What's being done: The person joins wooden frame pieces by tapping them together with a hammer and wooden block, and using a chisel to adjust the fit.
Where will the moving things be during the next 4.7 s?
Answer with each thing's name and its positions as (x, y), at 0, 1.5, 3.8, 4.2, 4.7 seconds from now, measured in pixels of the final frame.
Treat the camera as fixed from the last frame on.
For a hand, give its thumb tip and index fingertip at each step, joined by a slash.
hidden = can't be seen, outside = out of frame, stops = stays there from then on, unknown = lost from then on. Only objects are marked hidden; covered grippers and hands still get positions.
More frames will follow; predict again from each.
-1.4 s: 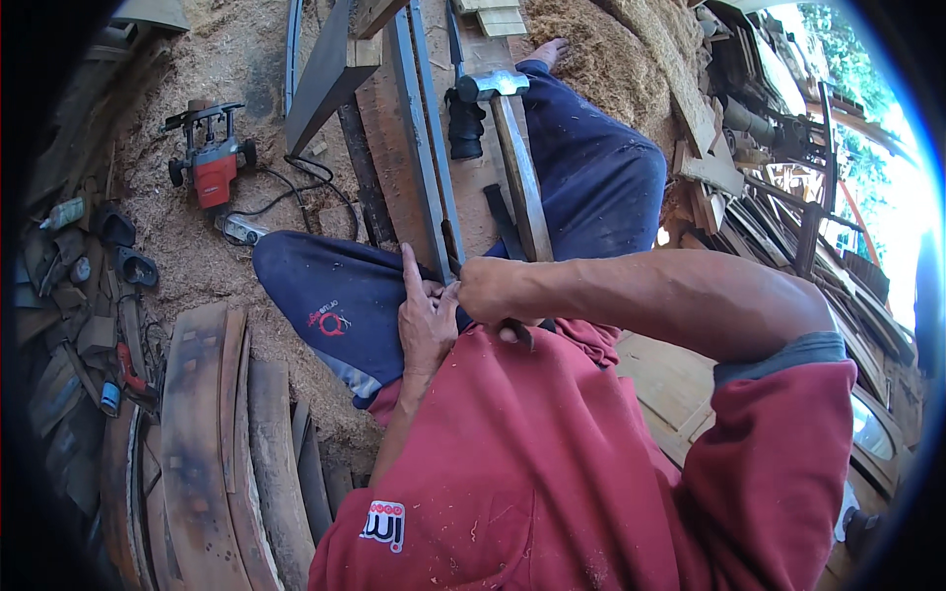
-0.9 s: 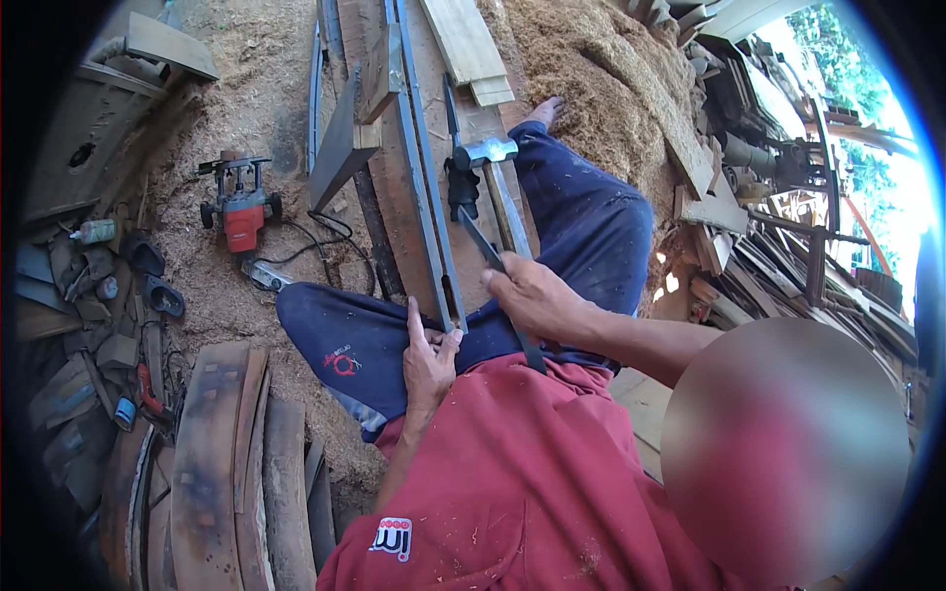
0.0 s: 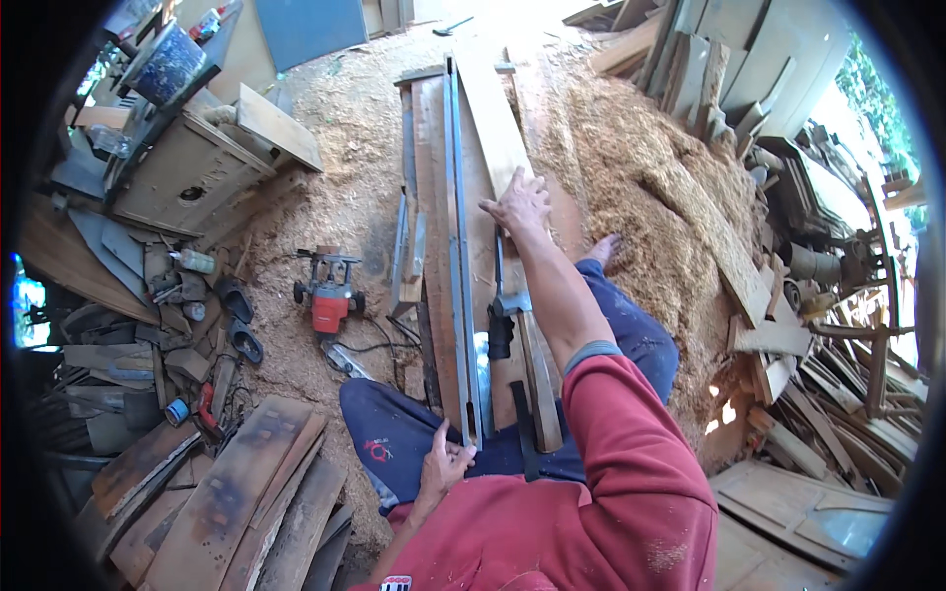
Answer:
light wooden plank with tenons: (495, 126) (616, 356) (344, 404) (355, 482) (364, 504)
straight blue grooved rail: (460, 251) (411, 357) (461, 293) (471, 310) (473, 313)
left hand: (470, 450)/(444, 423) (600, 521)/(544, 332) (482, 487)/(461, 431) (477, 497)/(472, 449) (479, 503)/(456, 433)
right hand: (487, 202)/(527, 166) (487, 470)/(478, 424) (466, 468)/(483, 410) (484, 446)/(488, 393) (483, 450)/(488, 390)

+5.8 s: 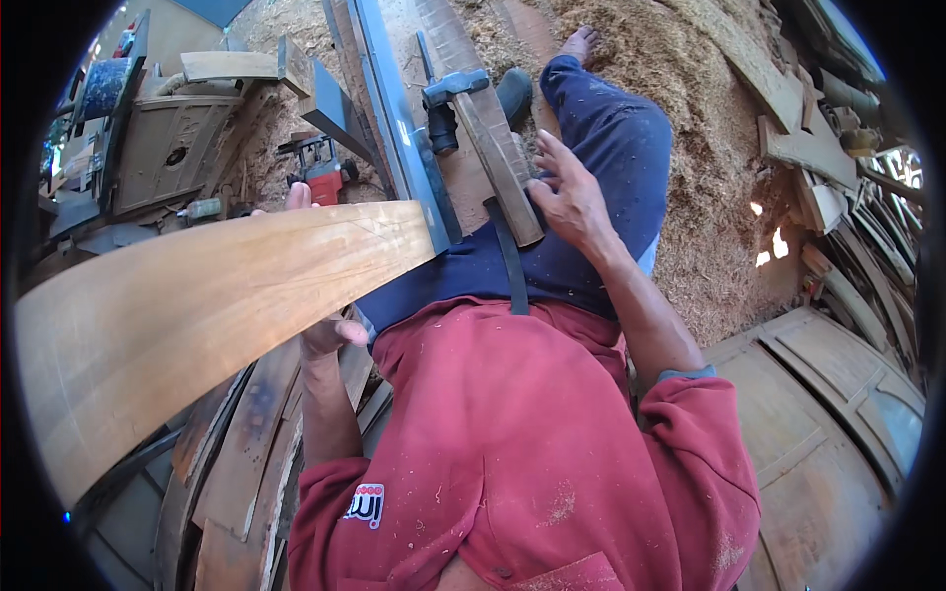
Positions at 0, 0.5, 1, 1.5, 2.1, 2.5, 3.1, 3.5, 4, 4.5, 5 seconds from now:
light wooden plank with tenons: (229, 303) (256, 357) (264, 374) (246, 356) (228, 92) outside outside (148, 140) (113, 167) (172, 265) (156, 70)
left hand: (373, 349)/(279, 207) (431, 289)/(399, 231) (452, 268)/(429, 241) (449, 263)/(424, 209) (451, 256)/(427, 207) (461, 257)/(396, 188) (452, 274)/(347, 207) (441, 264)/(394, 218) unknown
right hand: (532, 185)/(542, 136) (538, 181)/(544, 143) (536, 184)/(536, 154) (526, 184)/(522, 156) (511, 191)/(508, 156) (490, 190)/(481, 139) (355, 314)/(366, 141) (331, 315)/(298, 163) (320, 303)/(282, 155) (316, 318)/(253, 184) (234, 265)/outside

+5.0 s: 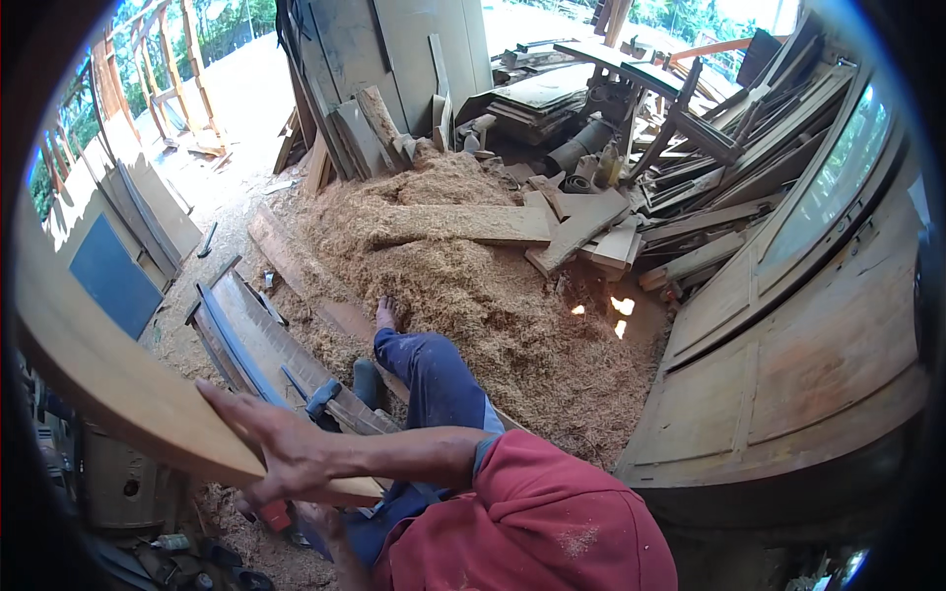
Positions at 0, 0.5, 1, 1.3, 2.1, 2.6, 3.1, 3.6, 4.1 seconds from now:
light wooden plank with tenons: (163, 406) (435, 264) (471, 337) (468, 340) (442, 325) (420, 313) stops
straight blue grooved rail: (244, 355) (275, 391) (271, 401) (261, 375) (414, 229) (458, 253) (444, 255) stops
wooden-handled hammer: (352, 414) (352, 414) (352, 414) (352, 414) (352, 414) (352, 414) (352, 414) (370, 365) (469, 306)
right hand: (259, 501)/(213, 373) (444, 314)/(459, 269) (483, 377)/(497, 342) (490, 368)/(499, 339) (461, 290)/(467, 287) (502, 308)/(515, 306) (386, 395)/(378, 365) (379, 375)/(367, 340) (463, 317)/(470, 304)

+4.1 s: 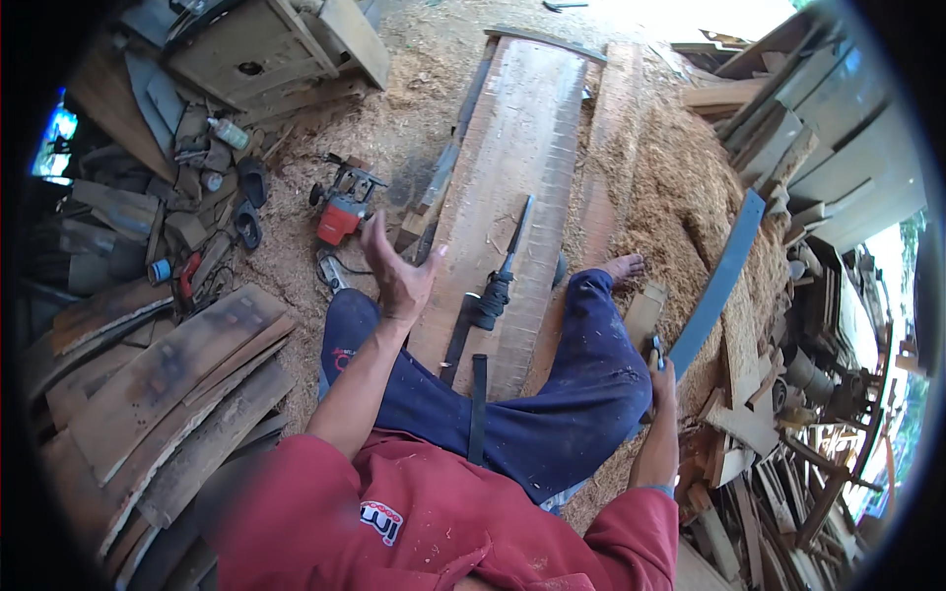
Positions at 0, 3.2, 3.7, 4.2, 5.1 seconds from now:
L-shaped blue wooden frame: (426, 207) (373, 402) (368, 403) (363, 404) (372, 411)
wooden-handled hammer: (658, 359) (631, 440) stops
right hand: (645, 356)/(656, 353) (596, 489)/(571, 449) (632, 501)/(654, 478) (655, 477)/(667, 474) (635, 498)/(663, 485)

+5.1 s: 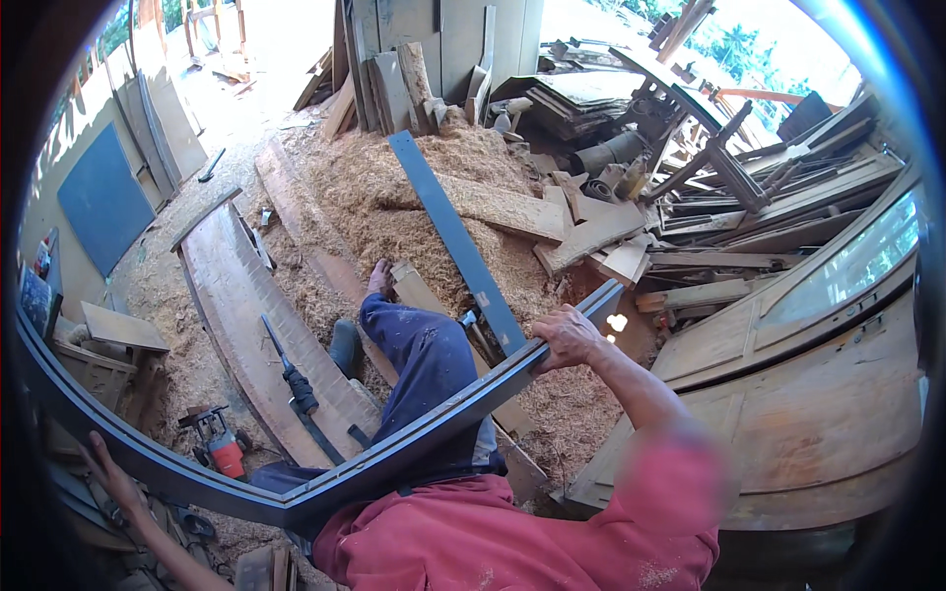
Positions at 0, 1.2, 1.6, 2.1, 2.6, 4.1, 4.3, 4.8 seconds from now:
L-shaped blue wooden frame: (293, 510) (268, 573) (291, 573) (286, 565) (278, 553) (295, 490) (298, 489) (292, 503)
flat dark metal file: (321, 437) (321, 437) (321, 437) (303, 422) (285, 438) (472, 268) (469, 266) (470, 285)
right hand: (538, 373)/(544, 341) (325, 272)/(307, 237) (284, 401)/(281, 378) (323, 451)/(314, 442) (315, 442)/(307, 431) (484, 292)/(488, 276) (481, 288)/(484, 271) (276, 387)/(269, 378)

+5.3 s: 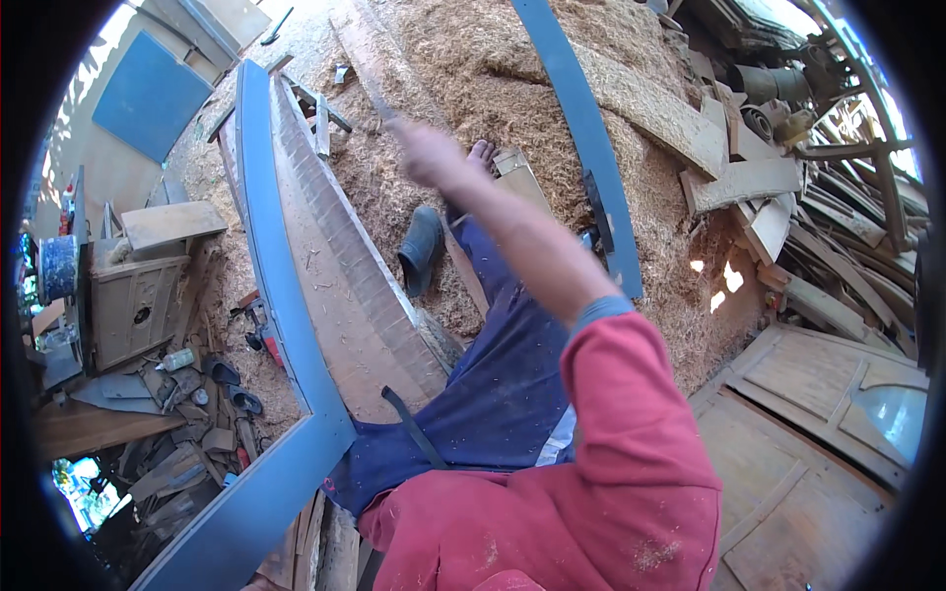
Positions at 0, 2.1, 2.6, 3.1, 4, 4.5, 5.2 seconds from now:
L-shaped blue wooden frame: (331, 433) (325, 519) (432, 354) (405, 392) (342, 481) (342, 483) (331, 502)
left hand: outside/(182, 568) outside/(234, 560) (363, 330)/(404, 324) (366, 330)/(365, 317) (403, 350)/(389, 323) (394, 347)/(384, 327) (356, 354)/(342, 343)

